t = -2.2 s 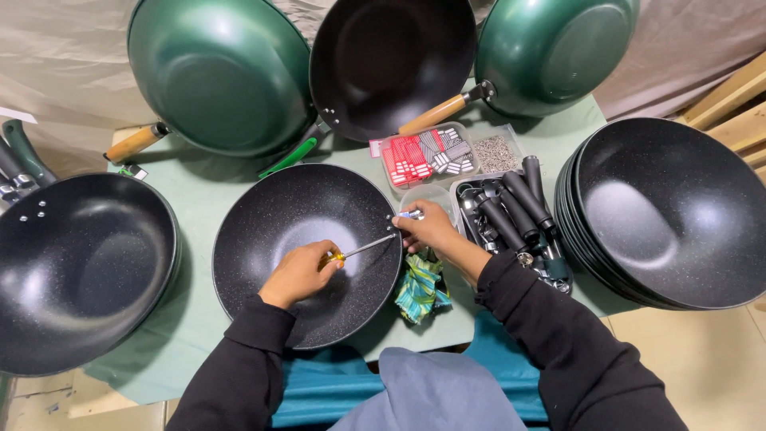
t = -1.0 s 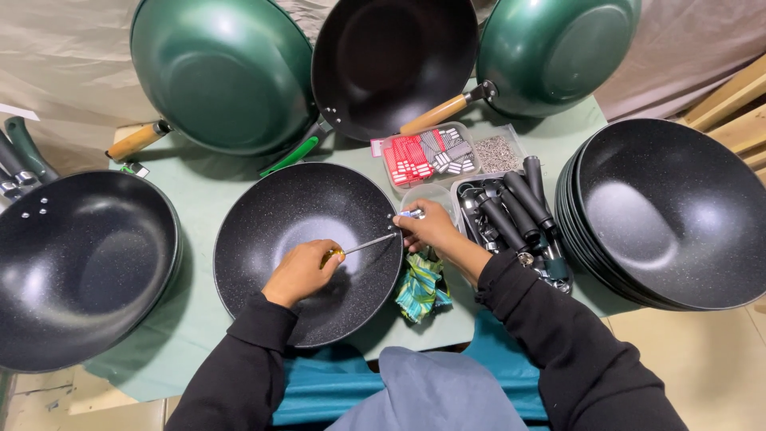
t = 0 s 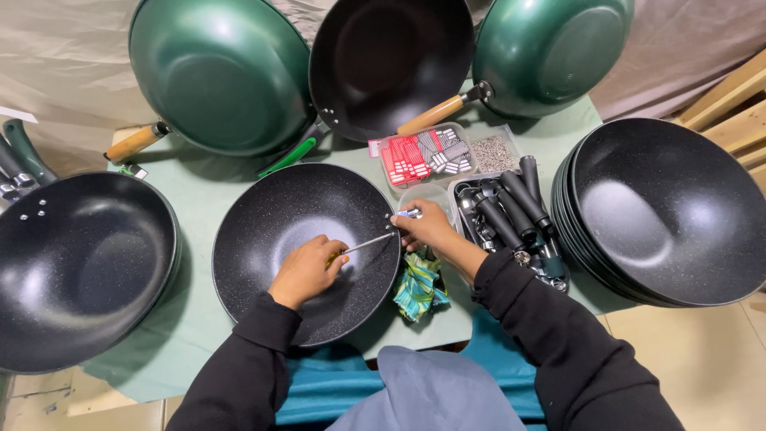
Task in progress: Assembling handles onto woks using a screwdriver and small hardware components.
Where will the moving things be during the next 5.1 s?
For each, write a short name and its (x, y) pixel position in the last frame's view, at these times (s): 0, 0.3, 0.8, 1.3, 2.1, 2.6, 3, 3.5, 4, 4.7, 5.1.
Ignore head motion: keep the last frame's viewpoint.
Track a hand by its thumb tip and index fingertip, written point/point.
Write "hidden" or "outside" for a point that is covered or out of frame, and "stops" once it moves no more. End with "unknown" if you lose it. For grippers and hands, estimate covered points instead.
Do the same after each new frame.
yellow-handled screwdriver: (343, 253) (344, 249) (366, 232) (466, 246) (494, 244) (501, 239) stops
black wok handle: (524, 199) (524, 199) (524, 199) (524, 199) (524, 199) (524, 199) (524, 197) (523, 194) (487, 192) (452, 229) (449, 230)
left hand: (346, 258)/(345, 252) (343, 259)/(340, 251) (373, 244)/(367, 232) (480, 232)/(469, 224) (484, 247)/(484, 226) (463, 214)/(469, 197) (422, 200)/(426, 183) (415, 201)/(419, 184) (433, 201)/(429, 196) (461, 238)/(459, 215) (453, 236)/(456, 217)
right hand: (393, 220)/(400, 216) (396, 219)/(403, 216) (439, 208)/(444, 199) (478, 216)/(476, 209) (493, 227)/(495, 219) (519, 209)/(515, 204) (509, 223)/(509, 213) (516, 210)/(519, 203) (526, 190)/(508, 182) (422, 218)/(420, 200) (420, 219)/(419, 200)

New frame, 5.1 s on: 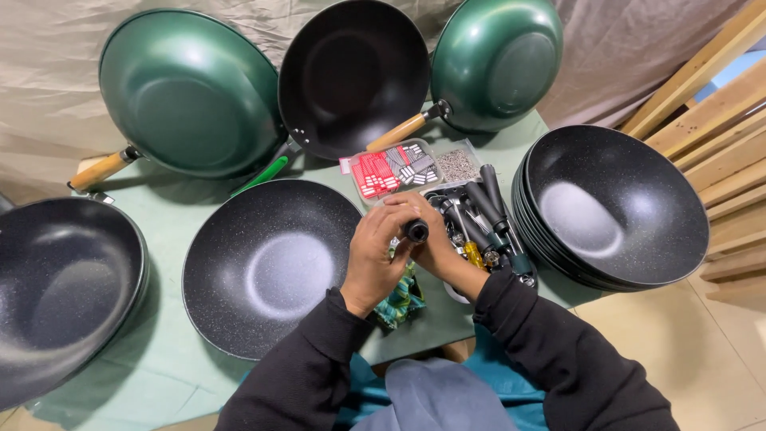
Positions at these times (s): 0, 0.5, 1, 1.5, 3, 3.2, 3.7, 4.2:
black wok handle: (415, 231) (365, 213) (370, 224) (378, 206) (402, 215) (408, 212) (400, 221) (404, 220)
left hand: (419, 236)/(419, 215) (351, 193)/(316, 176) (352, 204)/(356, 211) (374, 198)/(349, 171) (378, 245)/(375, 225) (378, 248)/(374, 228) stops
right hand: (389, 226)/(388, 208) (376, 223)/(374, 197) (402, 201)/(366, 203) (380, 230)/(377, 200) (379, 226)/(385, 212) (388, 227)/(393, 215) (385, 236)/(389, 222) (389, 234)/(395, 225)

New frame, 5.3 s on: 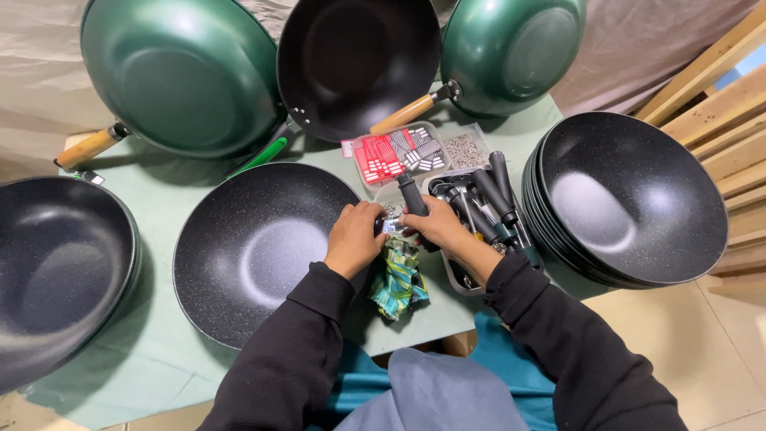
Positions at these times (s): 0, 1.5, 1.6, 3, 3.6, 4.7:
black wok handle: (415, 206) (430, 218) (431, 218) (436, 217) (426, 221) (427, 223)
right hand: (397, 220)/(404, 213) (429, 229)/(421, 211) (429, 229)/(421, 211) (428, 227)/(423, 210) (416, 231)/(408, 210) (418, 234)/(412, 213)

